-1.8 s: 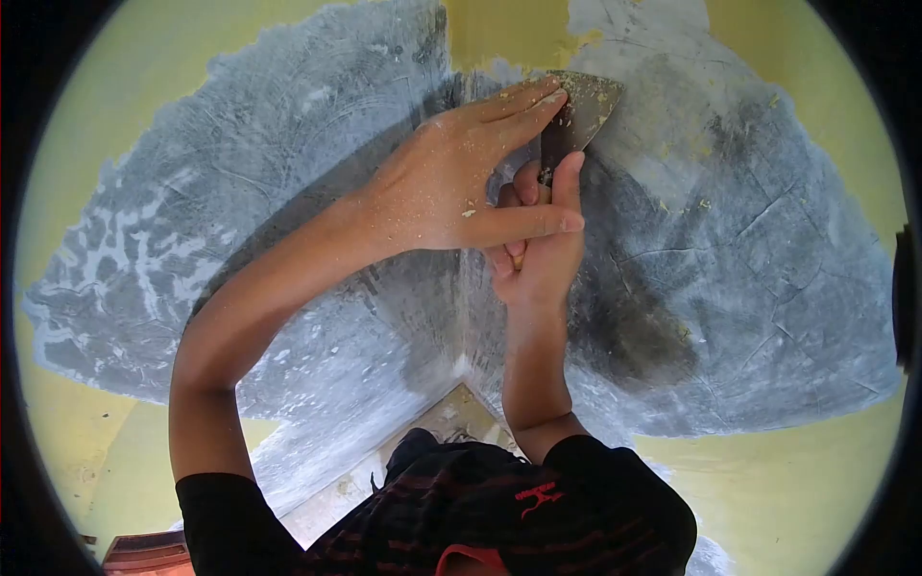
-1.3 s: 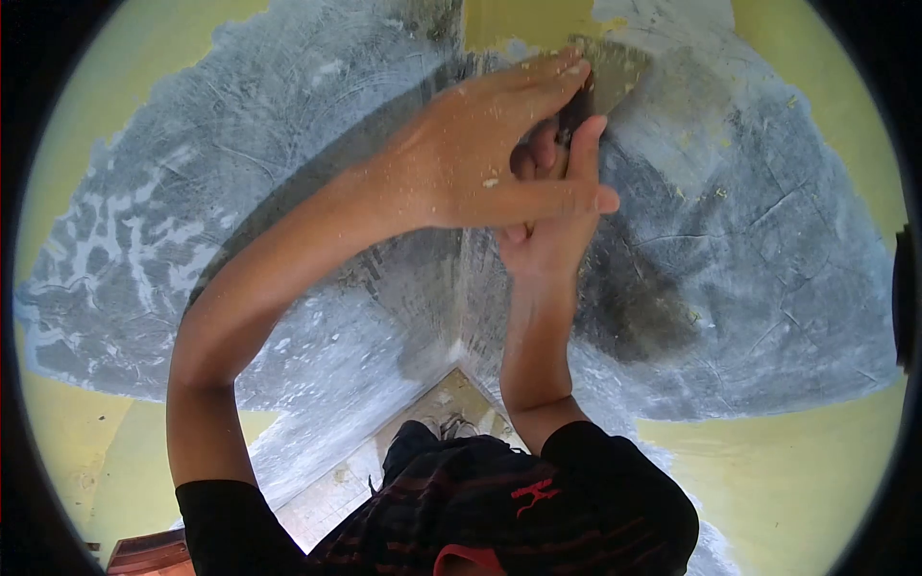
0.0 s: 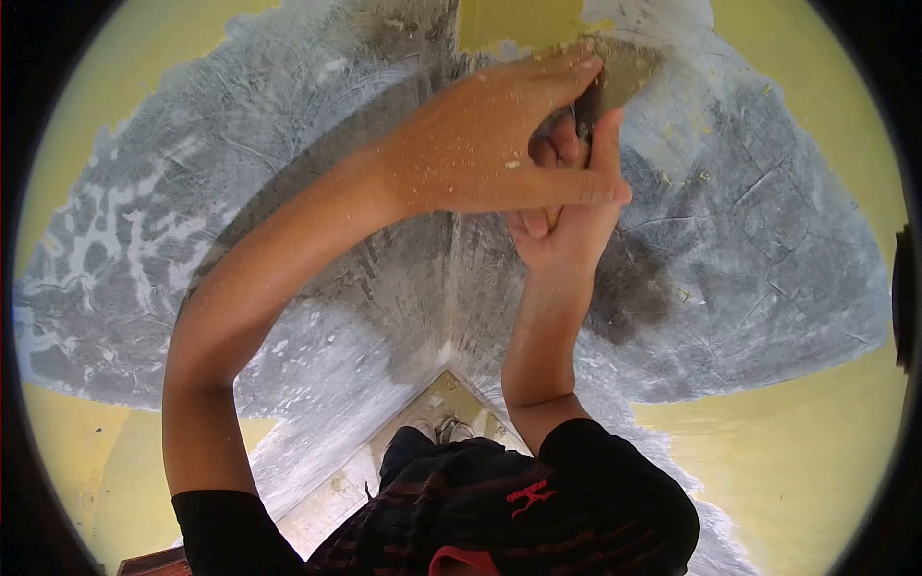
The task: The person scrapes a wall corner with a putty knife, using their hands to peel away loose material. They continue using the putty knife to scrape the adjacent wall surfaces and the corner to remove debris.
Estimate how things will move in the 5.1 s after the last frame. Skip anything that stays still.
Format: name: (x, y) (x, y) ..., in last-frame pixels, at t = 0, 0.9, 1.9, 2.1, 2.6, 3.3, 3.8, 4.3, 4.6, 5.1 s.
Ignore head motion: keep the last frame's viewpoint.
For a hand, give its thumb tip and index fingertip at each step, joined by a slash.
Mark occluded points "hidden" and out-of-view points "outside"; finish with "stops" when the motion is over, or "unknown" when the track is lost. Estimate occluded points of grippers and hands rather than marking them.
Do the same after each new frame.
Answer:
metal putty knife with wooden handle: (592, 104) (580, 97) (547, 83) (551, 83) (587, 136) (626, 116) (638, 71) (661, 76) (641, 70) (636, 81)
left hand: (596, 194)/(587, 67) (590, 165)/(560, 59) (589, 136)/(531, 79) (589, 153)/(529, 83) (603, 200)/(587, 85) (636, 151)/(609, 71) (644, 126)/(633, 61) (654, 113)/(657, 62) (633, 112)/(641, 58) (634, 122)/(623, 43)
right hand: (624, 116)/(574, 147) (612, 96)/(576, 148) (581, 76)/(551, 130) (587, 86)/(562, 139) (581, 154)/(550, 168) (652, 125)/(650, 94) (724, 73)/(685, 126) (734, 72)/(690, 110) (726, 44)/(706, 101) (699, 41)/(682, 84)

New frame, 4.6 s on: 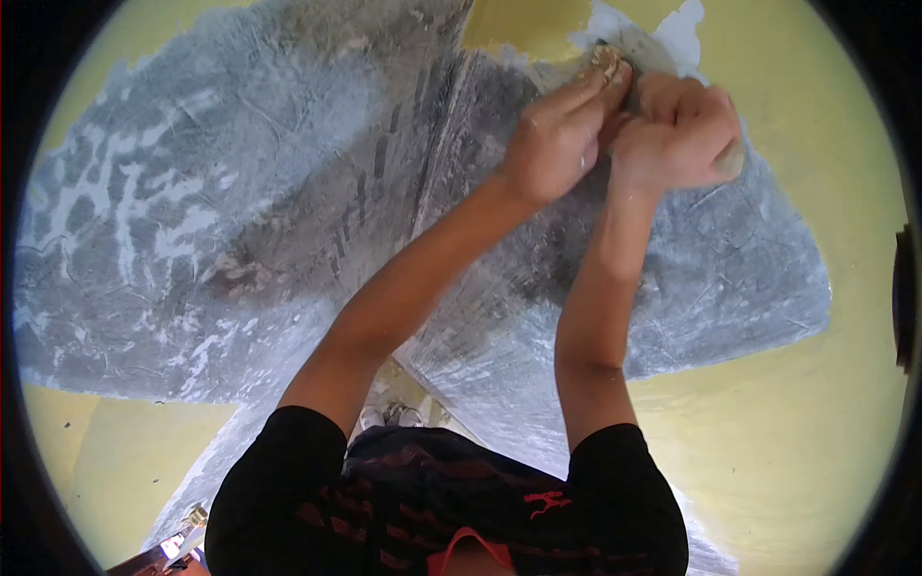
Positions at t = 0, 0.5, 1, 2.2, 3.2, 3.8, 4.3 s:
metal putty knife with wooden handle: (632, 95) (626, 102) (618, 105) (594, 104) (575, 117) (561, 108) (547, 105)
left hand: (615, 125)/(631, 83) (614, 134)/(620, 69) (605, 161)/(610, 88) (586, 138)/(593, 85) (550, 156)/(577, 92) (540, 138)/(562, 79) (530, 133)/(551, 84)
right hand: (710, 90)/(683, 129) (687, 81)/(664, 111) (673, 86)/(646, 118) (663, 124)/(629, 156) (636, 132)/(607, 174) (628, 128)/(603, 162) (599, 110)/(580, 148)

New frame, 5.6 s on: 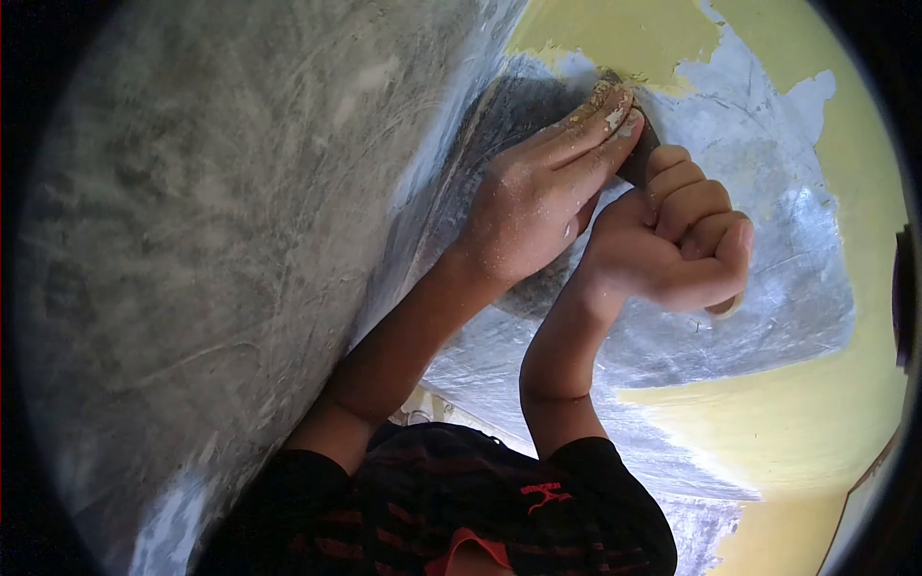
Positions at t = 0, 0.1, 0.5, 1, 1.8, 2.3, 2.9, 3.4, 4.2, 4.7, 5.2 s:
metal putty knife with wooden handle: (641, 158) (642, 160) (628, 160) (633, 159) (612, 143) (586, 136) (588, 140) (595, 156) (573, 147) stops
left hand: (595, 172)/(638, 119) (600, 173)/(642, 124) (588, 165)/(629, 113) (594, 160)/(635, 117) (575, 149)/(614, 99) (553, 148)/(585, 89) (554, 150)/(587, 92) (558, 164)/(595, 105) (538, 157)/(569, 98) (549, 153)/(589, 92) (546, 143)/(583, 85)
right hand: (742, 223)/(693, 256) (744, 218)/(695, 252) (731, 207)/(678, 255) (740, 201)/(695, 239) (720, 186)/(661, 216) (698, 166)/(651, 215) (688, 158)/(642, 207) (688, 180)/(639, 222) (661, 169)/(610, 211) (669, 171)/(618, 206) (670, 170)/(615, 203)

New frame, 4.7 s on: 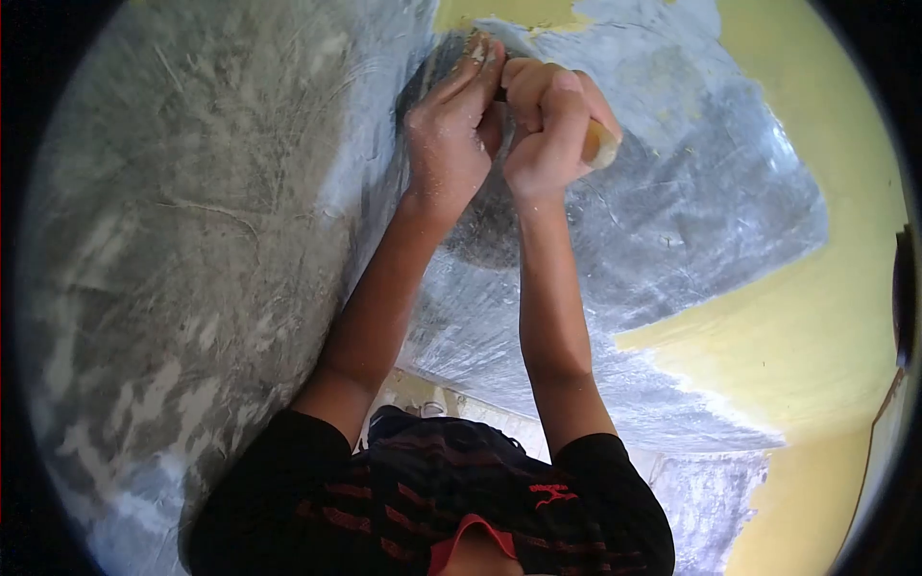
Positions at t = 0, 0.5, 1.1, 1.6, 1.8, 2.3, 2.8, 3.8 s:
metal putty knife with wooden handle: (504, 88) (499, 85) (504, 83) (488, 83) (490, 82) (476, 85) (540, 102) (452, 119)
left hand: (484, 100)/(502, 43) (480, 92)/(497, 39) (486, 87)/(503, 34) (474, 96)/(485, 39) (486, 87)/(482, 39) (481, 86)/(463, 47) (489, 105)/(513, 62) (432, 127)/(442, 103)
right hand: (568, 77)/(536, 115) (568, 76)/(532, 113) (569, 62)/(532, 106) (553, 64)/(520, 106) (548, 65)/(517, 105) (535, 71)/(510, 109) (564, 131)/(558, 116) (452, 134)/(433, 120)

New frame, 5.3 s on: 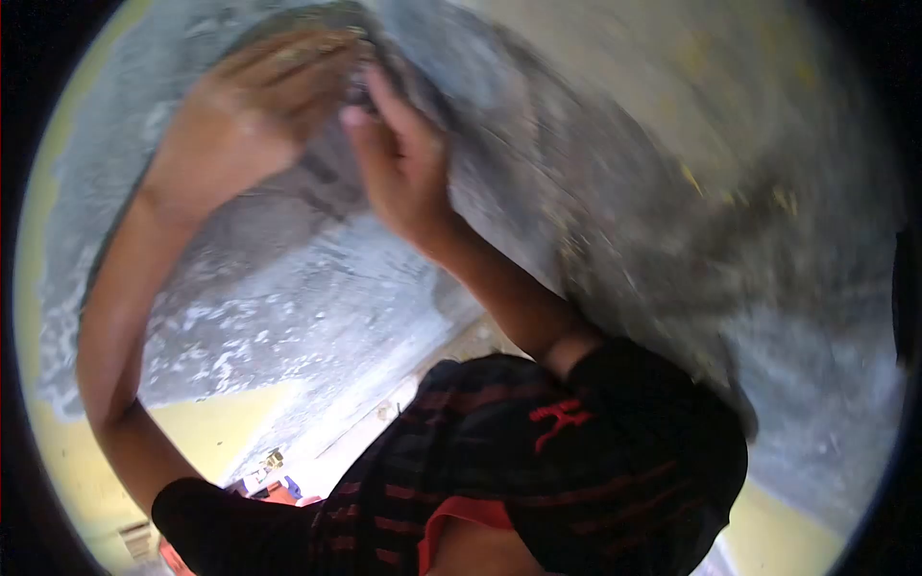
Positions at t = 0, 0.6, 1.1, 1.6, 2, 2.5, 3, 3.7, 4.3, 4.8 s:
metal putty knife with wooden handle: (357, 95) (362, 86) (360, 85) (345, 70) (355, 84) (348, 86) (348, 86) (350, 87) (354, 89) (335, 81)
left hand: (301, 107)/(330, 75) (302, 109)/(334, 62) (300, 106)/(332, 65) (284, 89)/(313, 49) (293, 100)/(317, 58) (294, 93)/(313, 59) (285, 95)/(306, 65) (286, 94)/(311, 59) (289, 102)/(321, 63) (278, 89)/(305, 53)
right hand: (345, 129)/(366, 75) (348, 117)/(371, 59) (344, 113)/(363, 55) (337, 102)/(354, 39) (350, 115)/(366, 60) (340, 111)/(358, 55) (346, 120)/(362, 65) (347, 118)/(364, 65) (350, 124)/(368, 74) (330, 103)/(347, 46)

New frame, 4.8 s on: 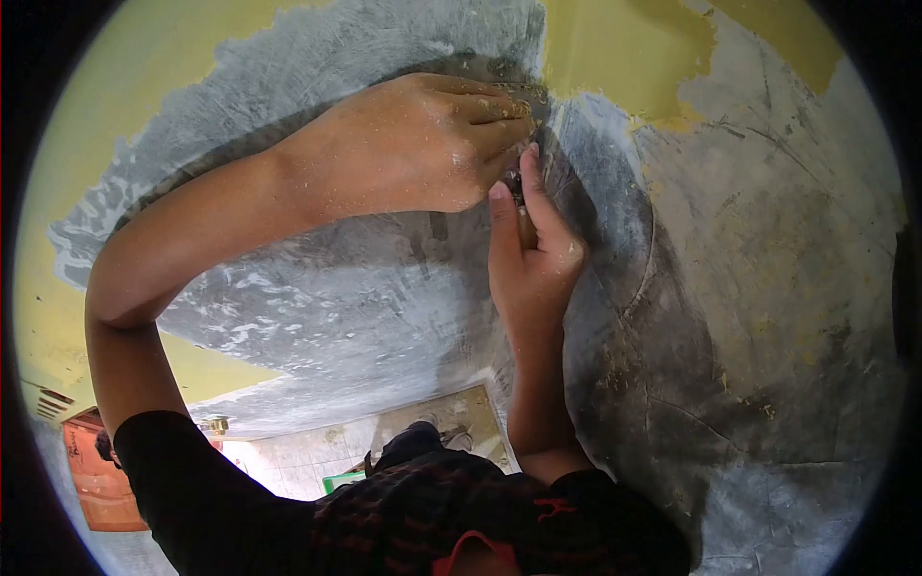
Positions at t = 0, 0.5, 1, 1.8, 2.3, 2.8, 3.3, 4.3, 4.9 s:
metal putty knife with wooden handle: (514, 176) (514, 153) (528, 93) (520, 143) (529, 108) (522, 178) (520, 187) (515, 166) (524, 184)
left hand: (468, 151)/(506, 137) (480, 123)/(504, 106) (470, 64)/(515, 43) (480, 111)/(509, 93) (450, 77)/(504, 56) (468, 151)/(501, 133) (468, 163)/(504, 146) (453, 144)/(505, 121) (477, 221)/(512, 163)
right hand: (497, 188)/(534, 148) (491, 171)/(524, 134) (504, 118)/(539, 81) (499, 164)/(531, 124) (510, 130)/(548, 88) (505, 198)/(542, 150) (501, 205)/(536, 166) (495, 182)/(531, 143) (513, 191)/(543, 146)

